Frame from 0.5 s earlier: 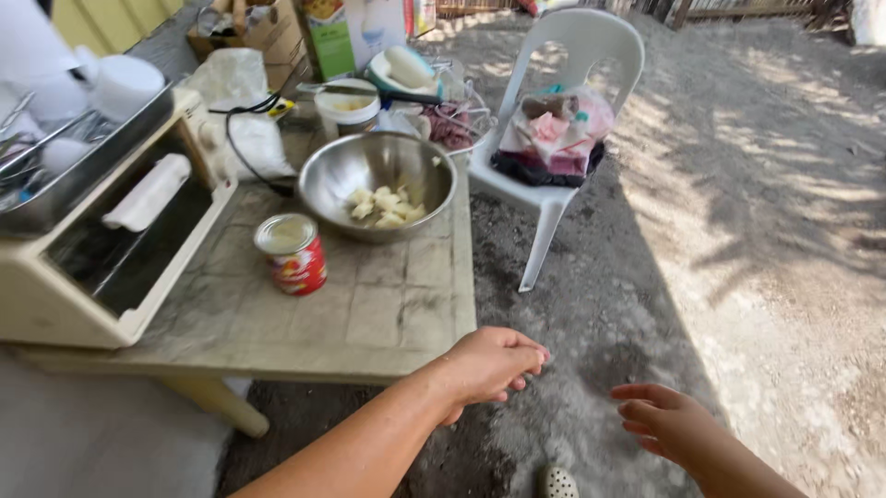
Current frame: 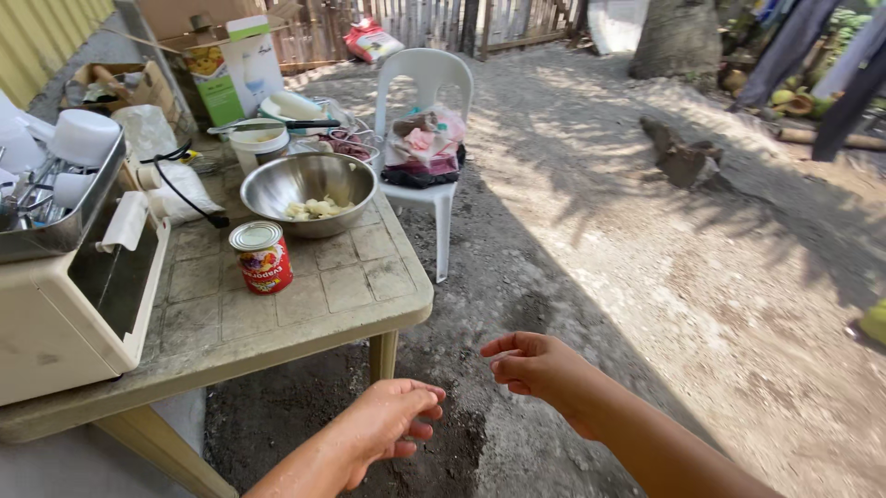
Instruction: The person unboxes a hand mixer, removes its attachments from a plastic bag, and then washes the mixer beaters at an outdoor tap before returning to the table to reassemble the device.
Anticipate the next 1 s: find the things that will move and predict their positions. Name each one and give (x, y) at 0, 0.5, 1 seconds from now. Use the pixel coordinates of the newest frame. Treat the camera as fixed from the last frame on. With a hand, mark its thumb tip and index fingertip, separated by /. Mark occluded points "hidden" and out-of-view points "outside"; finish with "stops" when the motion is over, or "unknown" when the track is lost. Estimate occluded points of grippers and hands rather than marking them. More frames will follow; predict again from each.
left hand: (429, 398)/(439, 403) outside outside
right hand: (493, 367)/(484, 356) outside outside

